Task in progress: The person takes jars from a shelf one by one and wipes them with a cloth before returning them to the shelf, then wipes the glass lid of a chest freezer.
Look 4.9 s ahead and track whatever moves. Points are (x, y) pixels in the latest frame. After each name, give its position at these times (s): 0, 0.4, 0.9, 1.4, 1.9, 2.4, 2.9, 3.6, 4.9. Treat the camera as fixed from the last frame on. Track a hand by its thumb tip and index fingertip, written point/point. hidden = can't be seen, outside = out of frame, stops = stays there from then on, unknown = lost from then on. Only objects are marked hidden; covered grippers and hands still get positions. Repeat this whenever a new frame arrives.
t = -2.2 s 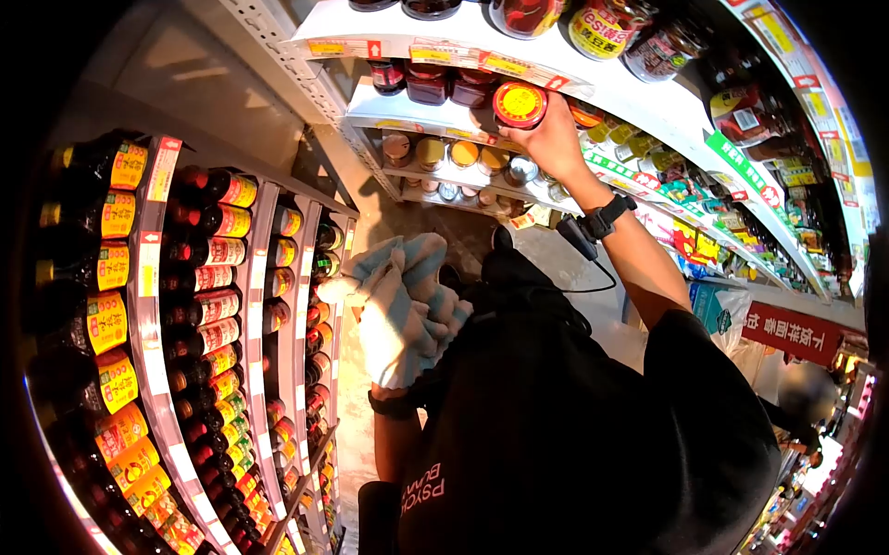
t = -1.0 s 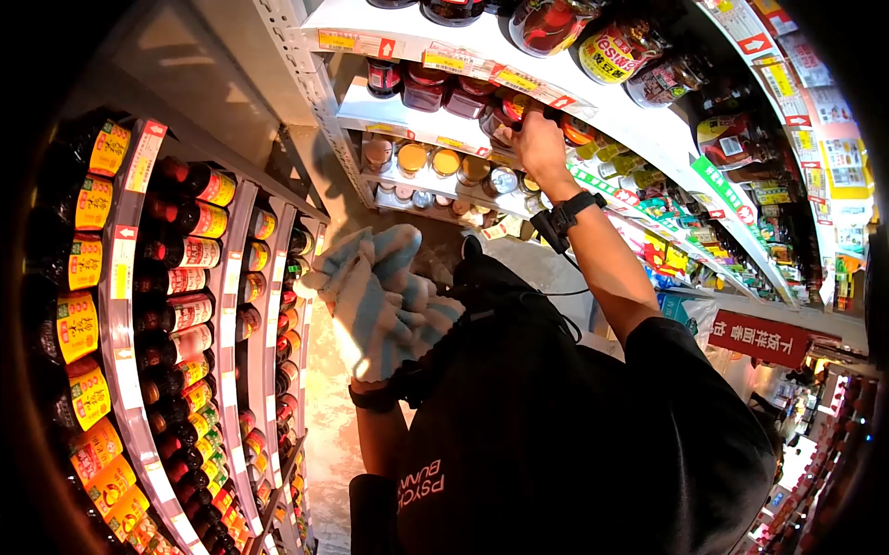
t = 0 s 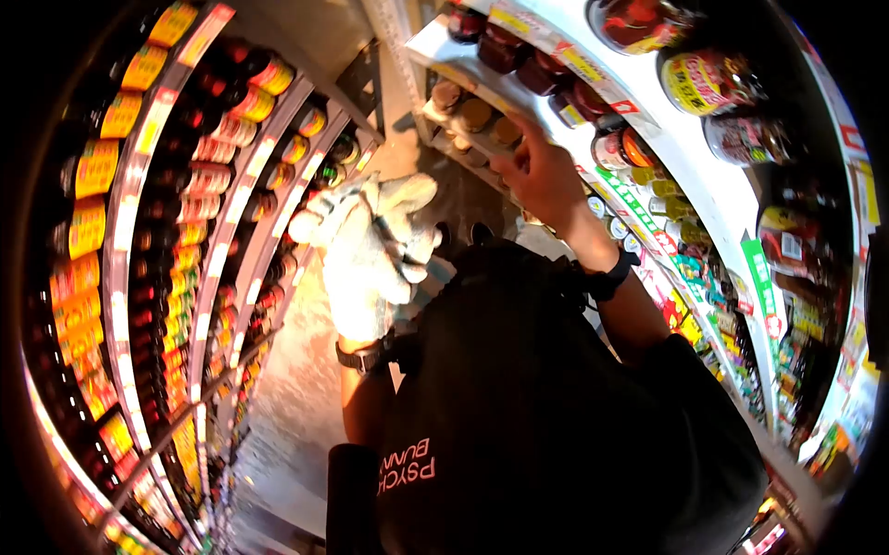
blue and white striped cloth: (371, 250) (403, 225) (385, 286) (292, 328) (253, 410) (247, 413) (232, 446) (287, 512) outside
left hand: (385, 228)/(368, 195) (451, 223)/(424, 188) (362, 310)/(371, 278) (292, 367)/(270, 348) (245, 428)/(237, 400) (270, 427)/(271, 416) (240, 459)/(236, 455) (299, 514)/(295, 514) outside
right hand: (494, 157)/(511, 112) (447, 201)/(429, 177) (432, 286)/(411, 276) (311, 327)/(292, 301) (257, 404)/(232, 369) (228, 414)/(225, 411) (218, 438)/(216, 428) (274, 513)/(269, 504) outside

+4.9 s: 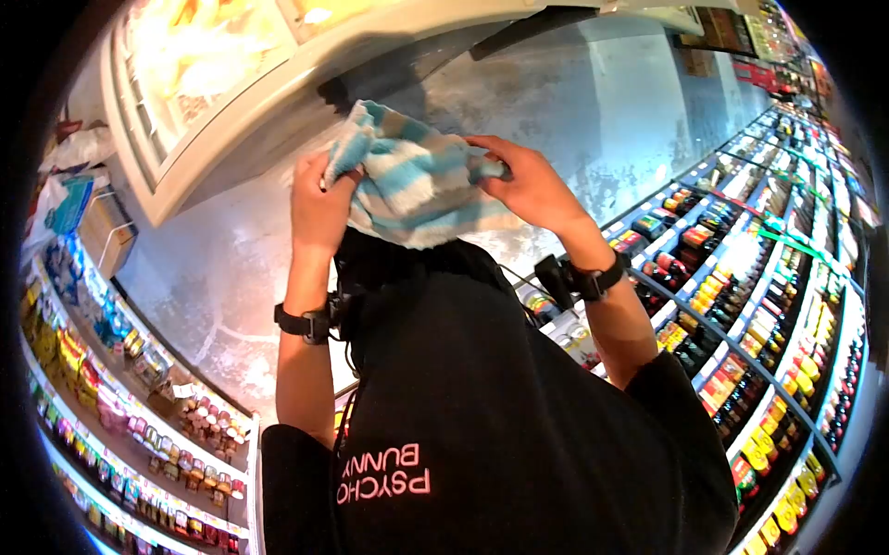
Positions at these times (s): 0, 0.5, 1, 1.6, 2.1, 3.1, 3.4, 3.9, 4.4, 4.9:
blue and white striped cloth: (414, 178) (373, 40) outside outside outside outside outside hidden outside outside
left hand: (352, 168)/(348, 153) (311, 49)/(298, 43) outside outside outside unknown
right hand: (480, 178)/(465, 136) (451, 31)/outside outside outside outside unknown

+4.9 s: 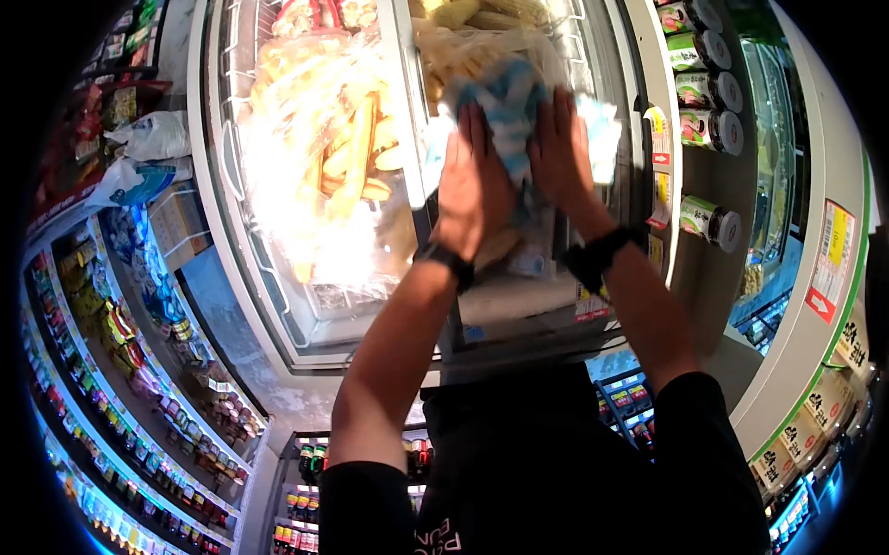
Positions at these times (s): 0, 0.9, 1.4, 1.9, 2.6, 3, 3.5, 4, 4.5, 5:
blue and white striped cloth: (514, 128) (336, 295) (306, 288) (338, 295) (456, 342) (538, 392) (575, 414) (630, 410) (699, 385) (728, 351)
left hand: (505, 170)/(479, 124) (334, 330)/(304, 303) (292, 307)/(260, 293) (335, 312)/(297, 289) (448, 369)/(455, 350) (538, 389)/(547, 368) (573, 407)/(585, 392) (624, 400)/(632, 384) (695, 383)/(693, 369) (725, 349)/(727, 335)
right hand: (530, 152)/(543, 110) (356, 318)/(331, 294) (297, 292)/(272, 271) (351, 283)/(315, 253) (462, 353)/(458, 340) (556, 385)/(549, 375) (589, 412)/(582, 406) (648, 414)/(654, 394) (708, 390)/(715, 377) (735, 355)/(737, 344)

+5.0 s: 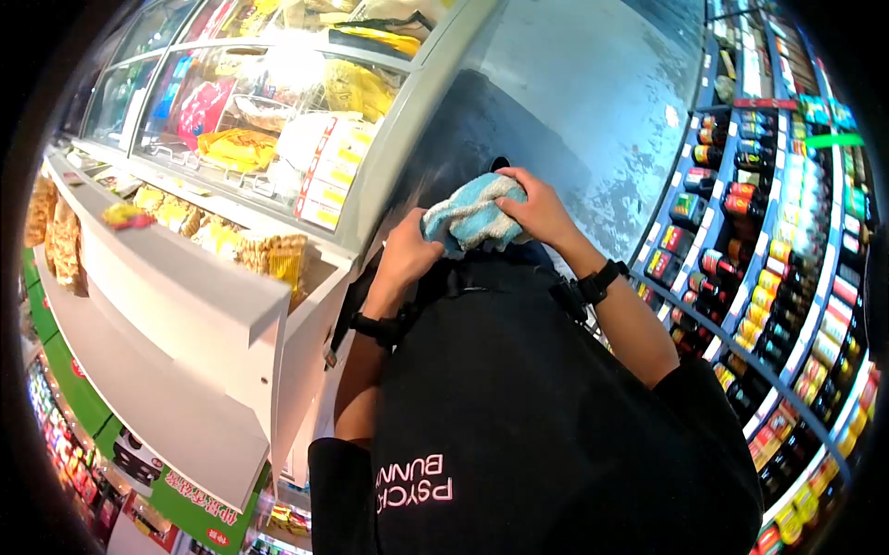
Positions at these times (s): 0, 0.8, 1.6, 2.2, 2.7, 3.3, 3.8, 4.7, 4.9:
blue and white striped cloth: (474, 212) (407, 17) outside outside outside outside outside outside outside
left hand: (441, 236)/(433, 211) (366, 53)/(357, 43) (410, 2)/outside (383, 6)/(356, 6) (414, 13)/(384, 8) outside/(279, 6) outside outside/(280, 5) outside
right hand: (499, 193)/(499, 167) (426, 7)/outside outside outside unknown

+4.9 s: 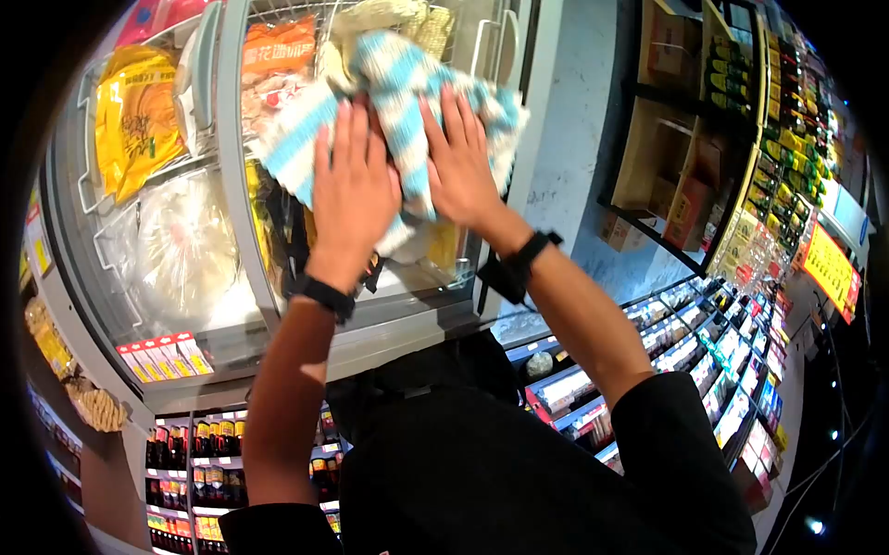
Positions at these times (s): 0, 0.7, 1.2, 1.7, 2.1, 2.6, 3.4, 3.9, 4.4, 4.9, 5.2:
blue and white striped cloth: (394, 132) (403, 68) (405, 206) (408, 77) (388, 228) (404, 110) (394, 115) (398, 156) (347, 150) (334, 315) (188, 311)
left hand: (385, 159)/(372, 122) (401, 93)/(379, 52) (397, 240)/(384, 196) (390, 86)/(368, 42) (386, 270)/(372, 237) (385, 81)/(369, 36) (374, 100)/(360, 54) (387, 187)/(380, 151) (322, 126)/(306, 85) (328, 357)/(324, 344) (200, 334)/(166, 325)
right hand: (427, 154)/(420, 98) (439, 69)/(440, 22) (442, 227)/(436, 180) (430, 68)/(428, 20) (432, 238)/(417, 198) (416, 58)/(425, 14) (420, 77)/(432, 23) (427, 166)/(429, 116) (367, 100)/(365, 46) (353, 338)/(311, 317) (217, 313)/(184, 267)

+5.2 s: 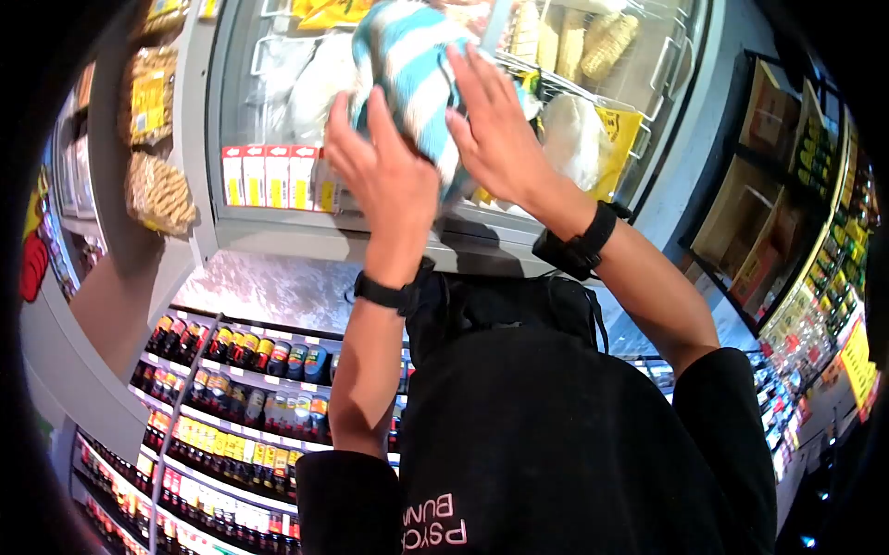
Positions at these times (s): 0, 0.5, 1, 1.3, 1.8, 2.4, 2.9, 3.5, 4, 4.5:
blue and white striped cloth: (421, 90) (398, 24) (404, 64) (411, 91) (455, 192) (467, 169) (407, 141) (382, 68) (436, 108) (513, 187)
left hand: (408, 123)/(386, 88) (397, 42)/(359, 5) (416, 109)/(393, 68) (417, 137)/(401, 94) (454, 237)/(446, 199) (446, 202)/(446, 160) (417, 188)/(398, 140) (402, 116)/(381, 72) (445, 166)/(431, 118) (503, 238)/(499, 200)
right hand: (447, 111)/(453, 51) (421, 11)/outside (439, 78)/(421, 30) (455, 111)/(434, 66) (487, 227)/(473, 186) (484, 216)/(487, 175) (429, 181)/(399, 135) (410, 93)/(383, 44) (461, 166)/(458, 106) (532, 244)/(530, 199)

